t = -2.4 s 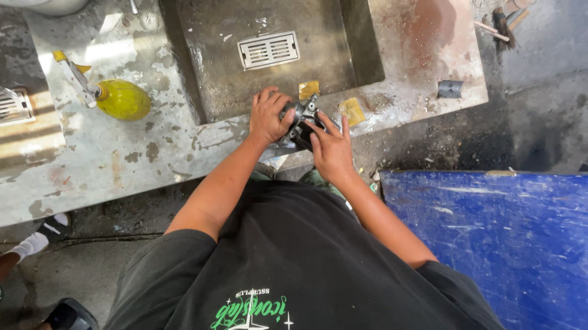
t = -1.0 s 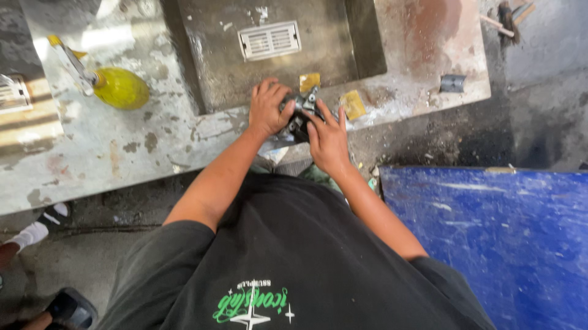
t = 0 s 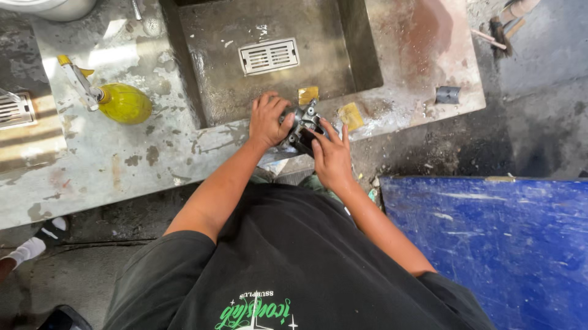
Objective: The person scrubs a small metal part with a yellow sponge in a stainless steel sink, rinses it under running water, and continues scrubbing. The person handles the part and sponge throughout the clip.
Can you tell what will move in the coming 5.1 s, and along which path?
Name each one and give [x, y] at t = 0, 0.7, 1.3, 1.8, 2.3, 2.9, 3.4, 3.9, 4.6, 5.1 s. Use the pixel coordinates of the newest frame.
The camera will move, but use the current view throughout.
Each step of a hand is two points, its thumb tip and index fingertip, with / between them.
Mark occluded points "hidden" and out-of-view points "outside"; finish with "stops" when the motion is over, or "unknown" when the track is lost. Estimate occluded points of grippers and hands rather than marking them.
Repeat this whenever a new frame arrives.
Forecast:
black and yellow scrubbing pad: [311, 134] [306, 128] [322, 129] [313, 132] [310, 128] [311, 128] [309, 128] [313, 130] [308, 126] [312, 130]
right hand: [313, 140]/[307, 128] [312, 137]/[305, 125] [331, 134]/[332, 119] [311, 140]/[307, 127] [314, 137]/[313, 131] stops

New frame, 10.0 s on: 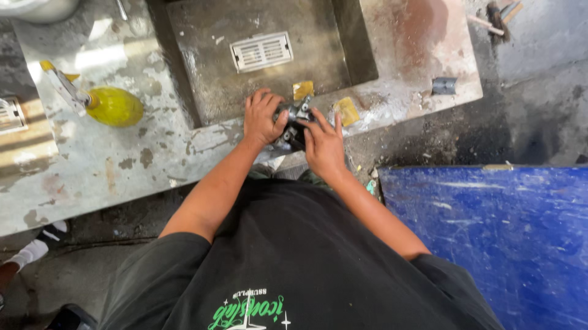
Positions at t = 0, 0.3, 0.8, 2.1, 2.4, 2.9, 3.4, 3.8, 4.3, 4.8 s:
black and silver metal part: [294, 124] [294, 125] [299, 125] [279, 131] [281, 134] [286, 128] [288, 122] stops
black and yellow scrubbing pad: [300, 126] [299, 128] [314, 130] [321, 120] [300, 99] [273, 125] [284, 123] [282, 131] [283, 125] [283, 132]
left hand: [289, 111]/[282, 101] [290, 112]/[283, 101] [289, 111]/[282, 100] [295, 100]/[296, 96] [286, 102]/[287, 83] [279, 120]/[278, 111] [289, 133]/[288, 129] [287, 139]/[287, 141] [287, 137]/[289, 124] [287, 140]/[291, 126]
right hand: [308, 134]/[301, 123] [307, 133]/[301, 123] [319, 135]/[316, 126] [329, 121]/[332, 115] [307, 95]/[304, 90] [279, 149]/[299, 86] [284, 134]/[311, 93] [280, 141]/[315, 95] stops

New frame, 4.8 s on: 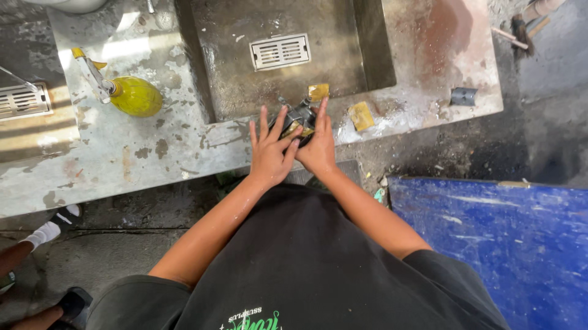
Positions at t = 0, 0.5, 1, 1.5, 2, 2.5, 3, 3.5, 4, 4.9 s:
left hand: [299, 140]/[304, 127] [299, 137]/[302, 124] [298, 140]/[302, 127] [296, 141]/[300, 126] [297, 141]/[299, 123] [296, 135]/[296, 126] [296, 142]/[296, 143] [294, 137]/[296, 130] stops

